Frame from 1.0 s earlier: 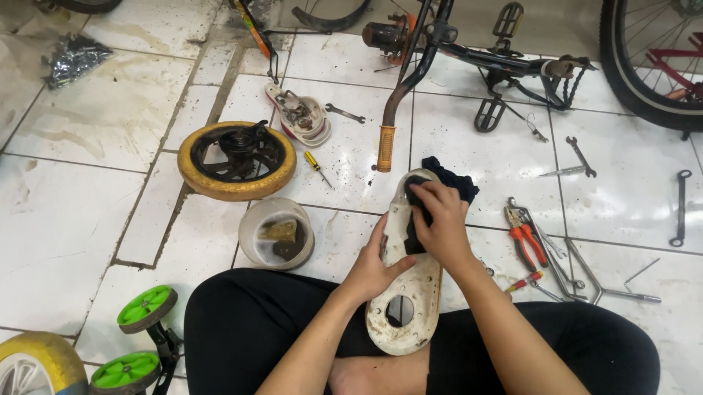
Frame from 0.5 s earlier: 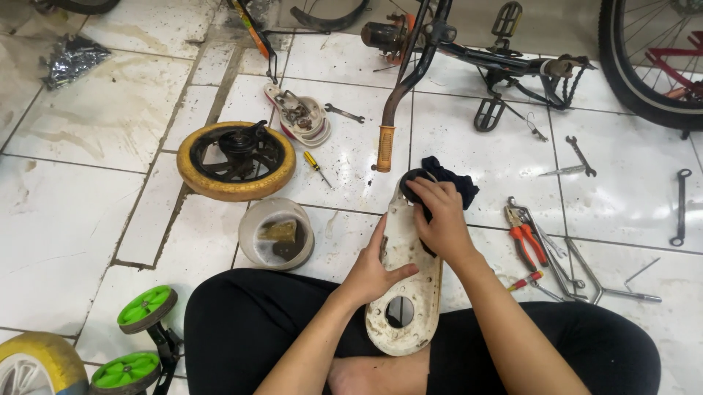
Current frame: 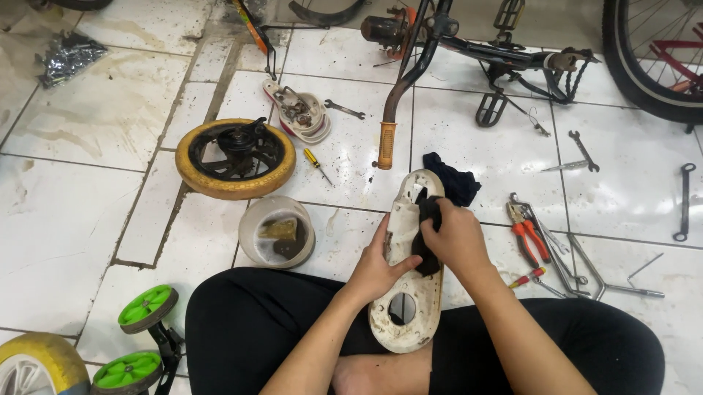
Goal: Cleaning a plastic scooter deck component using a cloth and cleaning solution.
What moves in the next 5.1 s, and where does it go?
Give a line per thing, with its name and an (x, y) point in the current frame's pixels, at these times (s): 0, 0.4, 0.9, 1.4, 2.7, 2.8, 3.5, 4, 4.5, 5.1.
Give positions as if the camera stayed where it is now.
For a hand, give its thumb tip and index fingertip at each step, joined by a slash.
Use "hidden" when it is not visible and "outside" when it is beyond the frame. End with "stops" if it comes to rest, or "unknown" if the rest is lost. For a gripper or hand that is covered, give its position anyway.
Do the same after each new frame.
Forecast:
white plastic deck cover: (410, 261) (404, 260) (386, 233) (356, 206) (368, 215) (371, 215) (401, 240) (403, 256) (402, 259) (393, 255)
black scrubbing cloth: (427, 233) (419, 246) (379, 262) (387, 262) (391, 237) (391, 236) (407, 224) (395, 225) (403, 224) (393, 237)
left hand: (426, 257)/(389, 215) (400, 237)/(378, 213) (346, 201)/(354, 216) (319, 208)/(345, 202) (342, 215)/(359, 209) (346, 216)/(366, 211) (390, 232)/(390, 226) (412, 255)/(380, 217) (408, 256)/(376, 222) (391, 249)/(365, 219)
right hand: (430, 222)/(438, 204) (420, 239)/(420, 218) (379, 270)/(375, 252) (394, 275)/(391, 262) (399, 235)/(391, 215) (400, 228)/(396, 210) (411, 215)/(407, 200) (399, 239)/(391, 221) (407, 239)/(401, 218) (402, 253)/(392, 231)

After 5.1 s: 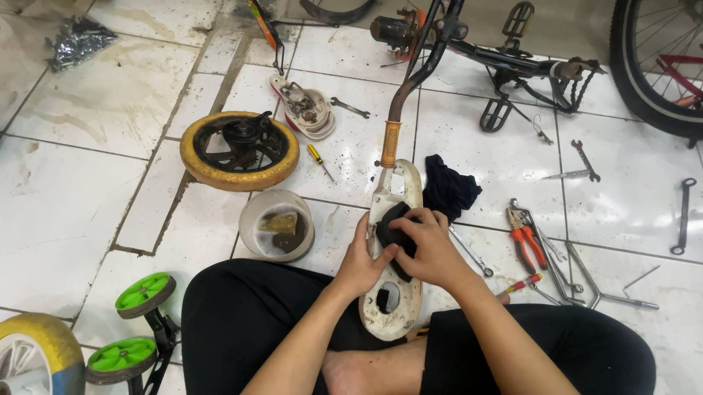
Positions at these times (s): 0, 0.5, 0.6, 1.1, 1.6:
white plastic deck cover: (393, 250) (396, 244) (396, 246) (398, 246) (394, 234)
left hand: (392, 244)/(367, 214) (393, 240)/(366, 209) (393, 243)/(366, 210) (397, 239)/(370, 210) (382, 223)/(362, 199)

